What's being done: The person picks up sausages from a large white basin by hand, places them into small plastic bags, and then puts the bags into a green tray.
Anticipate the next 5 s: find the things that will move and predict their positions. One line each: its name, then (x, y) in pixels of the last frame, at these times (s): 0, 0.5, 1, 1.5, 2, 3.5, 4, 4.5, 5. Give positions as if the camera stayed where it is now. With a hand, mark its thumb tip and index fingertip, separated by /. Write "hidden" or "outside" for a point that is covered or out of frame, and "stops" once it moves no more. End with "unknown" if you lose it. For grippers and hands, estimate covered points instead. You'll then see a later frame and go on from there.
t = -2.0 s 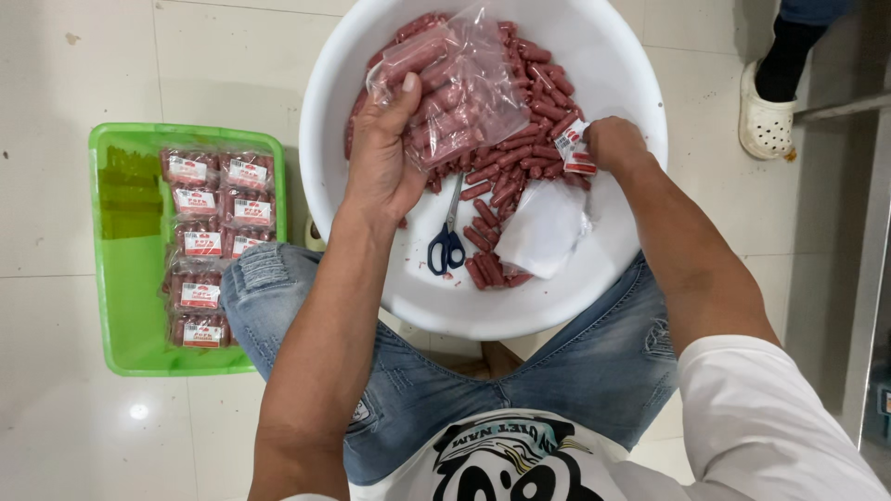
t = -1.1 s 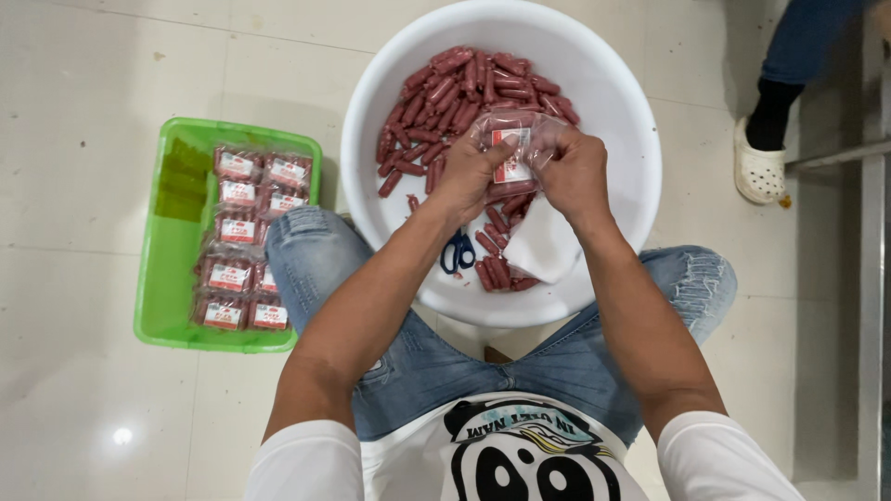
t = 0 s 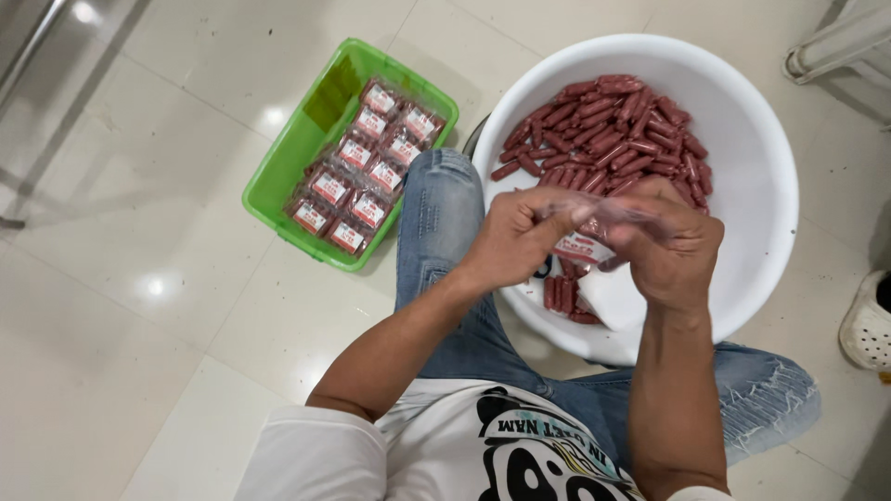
clear plastic bag of sausages: (596, 232) (391, 103) (307, 220) (313, 212) stops
red and white paper label: (581, 248) (397, 113) (356, 163) (331, 194) (314, 215) stops
clear plastic bag: hidden hidden hidden hidden (662, 284) (632, 279) (625, 272) (627, 263) (611, 259)
left hand: (589, 208)/(601, 203) (392, 94)/(405, 84) (318, 217)/(312, 204) (348, 133)/(346, 113) (670, 186)/(674, 162) (660, 266)/(660, 258) (629, 218)/(630, 219) (630, 213)/(635, 216) (648, 214)/(639, 214)
right hand: (603, 237)/(609, 211) (644, 196)/(642, 190) (619, 271)/(620, 269) (661, 281)/(673, 281) (692, 277)/(696, 275) (643, 260)/(651, 225) (652, 226)/(644, 231) (666, 207)/(669, 205) (630, 250)/(627, 238)

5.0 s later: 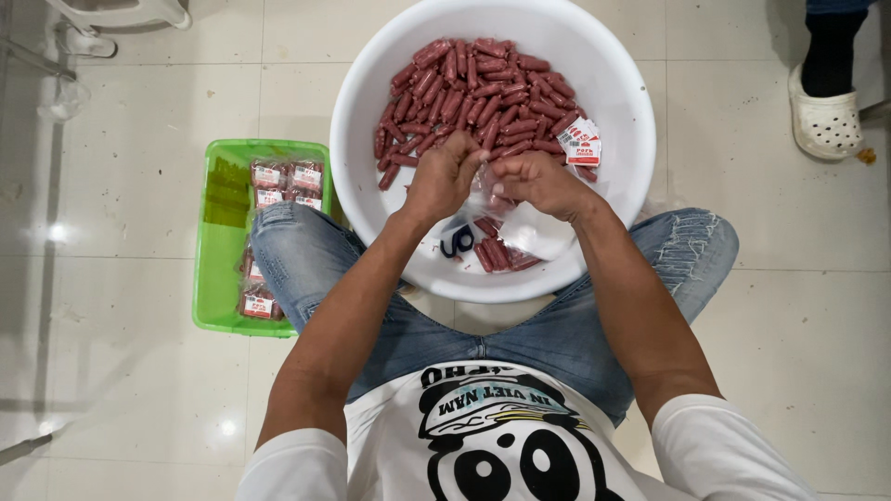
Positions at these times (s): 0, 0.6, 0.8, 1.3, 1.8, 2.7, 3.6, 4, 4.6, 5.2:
clear plastic bag: (480, 209) (481, 174) (484, 143) (518, 165) (512, 168) (379, 52) (402, 71) (473, 101) (463, 101) (465, 104)
handful of red sausages: hidden hidden hidden hidden hidden (448, 154) (480, 135) (506, 59) (493, 77) (501, 86)
left hand: (486, 153)/(481, 157) (461, 163)/(455, 171) (482, 169)/(456, 148) (518, 204)/(512, 186) (470, 128)/(473, 127) (333, 28)/(342, 21) (373, 50)/(398, 48) (453, 83)/(464, 85) (443, 71)/(472, 73) (447, 73)/(479, 83)
right hand: (490, 192)/(481, 183) (489, 170)/(510, 172) (485, 173)/(501, 184) (518, 138)/(531, 133) (507, 151)/(518, 144) (430, 166)/(451, 151) (466, 143)/(471, 113) (492, 87)/(492, 38) (486, 99)/(478, 66) (483, 71)/(497, 82)

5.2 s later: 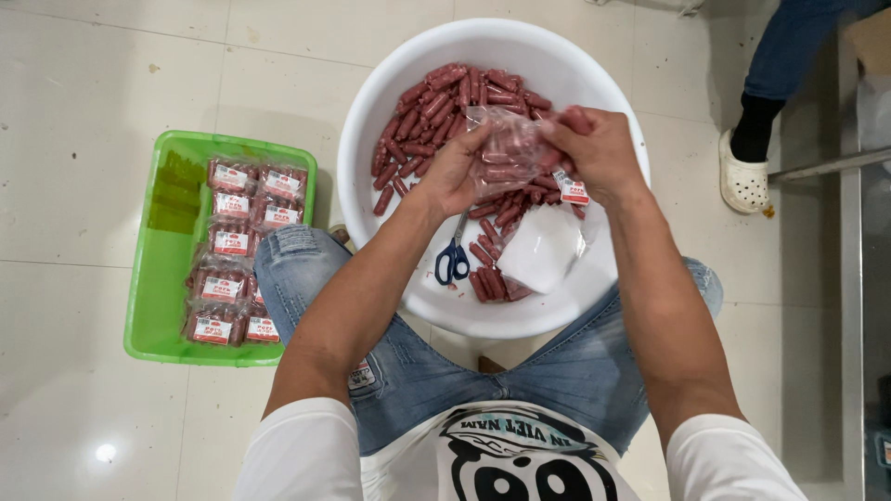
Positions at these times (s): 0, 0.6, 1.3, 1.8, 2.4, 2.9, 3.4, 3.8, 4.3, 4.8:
clear plastic bag: (508, 147) (502, 127) (490, 128) (476, 117) (473, 92) (465, 74) (472, 88) (516, 121) (519, 155) (497, 127)
handful of red sausages: (554, 139) (542, 125) (499, 124) (476, 123) (468, 98) (458, 81) (465, 97) (508, 123) (514, 157) (491, 131)
red and white paper label: hidden hidden hidden hidden (571, 177) (571, 176) (577, 176) (591, 112) (524, 159) (478, 136)
left hand: (491, 114)/(519, 127) (485, 130)/(505, 113) (479, 124)/(477, 118) (484, 104)/(486, 98) (456, 84)/(463, 76) (433, 65)/(450, 61) (447, 76)/(469, 75) (480, 92)/(506, 97) (523, 139)/(517, 136) (478, 116)/(472, 105)
right hand: (539, 121)/(550, 134) (572, 120)/(575, 106) (546, 121)/(563, 101) (488, 103)/(489, 82) (582, 205)/(579, 203) (578, 193)/(585, 183) (599, 173)/(601, 169) (605, 120)/(603, 119) (541, 157)/(535, 155) (607, 150)/(591, 150)

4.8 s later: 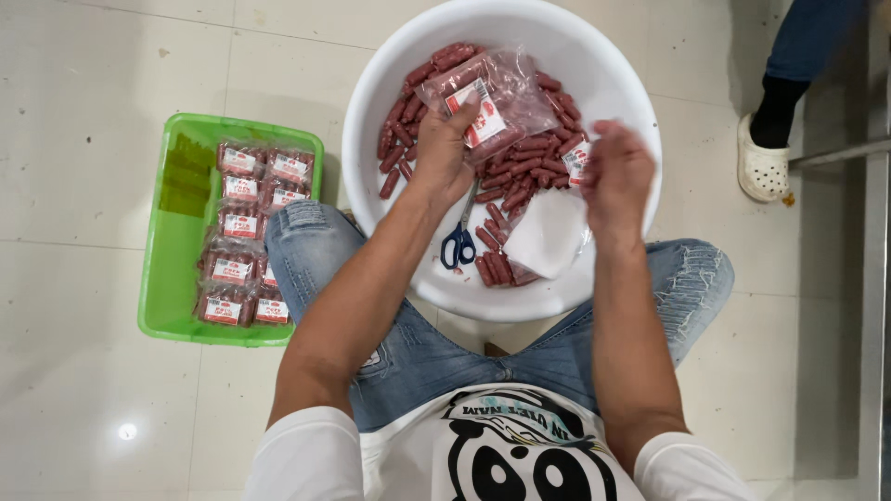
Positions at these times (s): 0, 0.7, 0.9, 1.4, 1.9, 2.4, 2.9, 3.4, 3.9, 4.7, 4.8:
clear plastic bag: (493, 102) (479, 252) (460, 263) (260, 239) (234, 289) (268, 311) (275, 311) (275, 311) hidden hidden hidden
handful of red sausages: (487, 106) (482, 263) (468, 274) (256, 247) (236, 291) (268, 311) (275, 311) (275, 311) hidden hidden hidden
red and white paper label: (476, 113) (476, 281) (456, 286) hidden hidden hidden (275, 315) (275, 315) hidden hidden hidden
clear plastic bag: hidden hidden hidden hidden hidden hidden (561, 235) (577, 239) (564, 208) (526, 200) (532, 212)
left hand: (476, 93)/(470, 82) (472, 249)/(467, 245) (459, 251)/(463, 237) (257, 234)/(278, 209) (243, 284)/(248, 284) (278, 305)/(277, 305) (251, 188)/(253, 177) (571, 239)/(570, 157) (539, 205)/(537, 202) (514, 163)/(518, 162) (527, 166)/(532, 173)
right hand: (608, 126)/(591, 127) (498, 246)/(502, 237) (477, 249)/(475, 222) (418, 204)/(411, 174) (517, 222)/(519, 220) (555, 222)/(558, 217) (566, 219)/(578, 206) (574, 209)/(573, 199) (604, 165)/(593, 148) (539, 188)/(539, 197) (535, 192)/(536, 205)

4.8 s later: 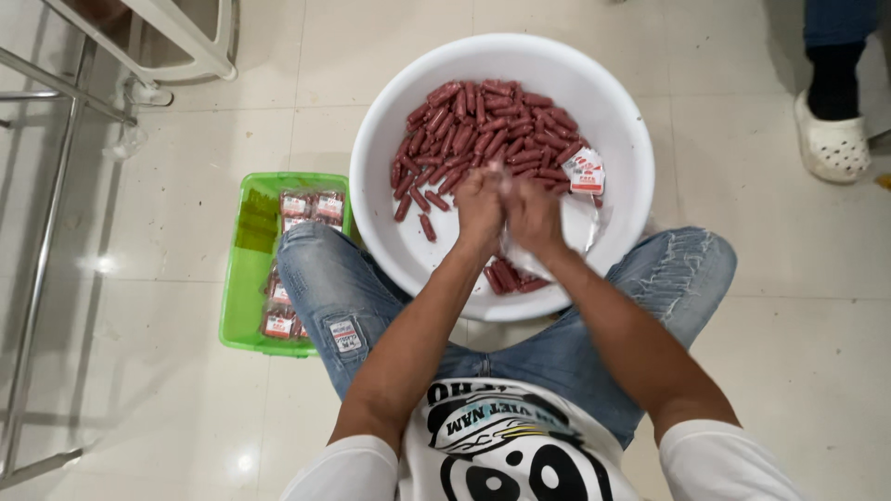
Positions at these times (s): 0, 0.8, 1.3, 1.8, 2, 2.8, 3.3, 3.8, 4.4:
clear plastic bag: (507, 209) (509, 198) (509, 222) (473, 234) (478, 231) (485, 233) (495, 204) (487, 179) (533, 187)
left hand: (498, 168)/(505, 174) (491, 171)/(493, 164) (494, 175)/(497, 172) (489, 168)/(487, 155) (486, 171)/(483, 167) (489, 198)/(489, 189) (507, 194)/(501, 199) (462, 183)/(455, 171) (499, 172)/(479, 155)
right hand: (499, 189)/(507, 201) (517, 178)/(514, 161) (510, 168)/(521, 195) (483, 209)/(469, 193) (489, 218)/(481, 206) (495, 208)/(489, 201) (492, 214)/(504, 208) (516, 189)/(521, 192) (527, 159)/(541, 152)

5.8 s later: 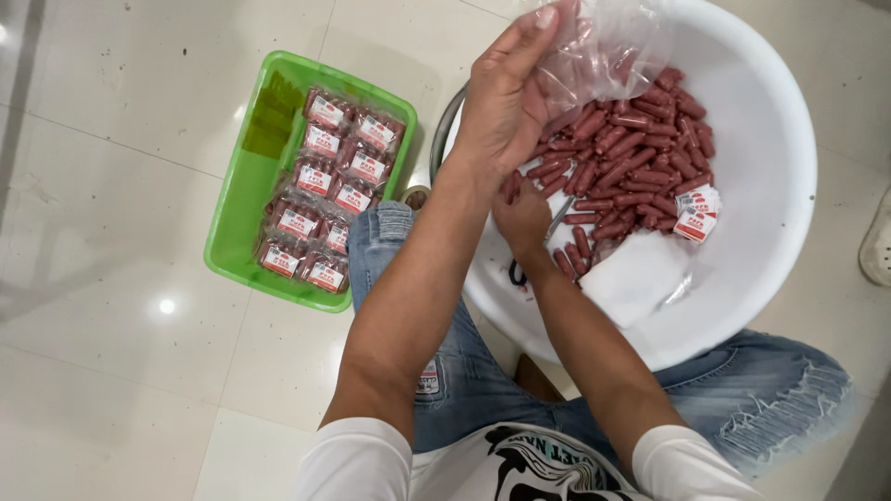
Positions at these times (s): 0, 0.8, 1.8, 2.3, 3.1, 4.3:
clear plastic bag: (599, 53) (632, 91) (680, 166) (680, 175) (662, 168) (661, 133)
handful of red sausages: (512, 186) (581, 196) (760, 170) (753, 172) (764, 168) (652, 135)
left hand: (555, 22)/(559, 16) (603, 61)/(613, 50) (670, 146)/(665, 151) (687, 171)/(688, 153) (651, 110)/(674, 131) (633, 76)/(692, 86)
right hand: (499, 189)/(513, 195) (581, 183)/(572, 165) (728, 179)/(743, 160) (721, 178)/(734, 162) (741, 182)/(760, 152) (774, 77)/(769, 73)

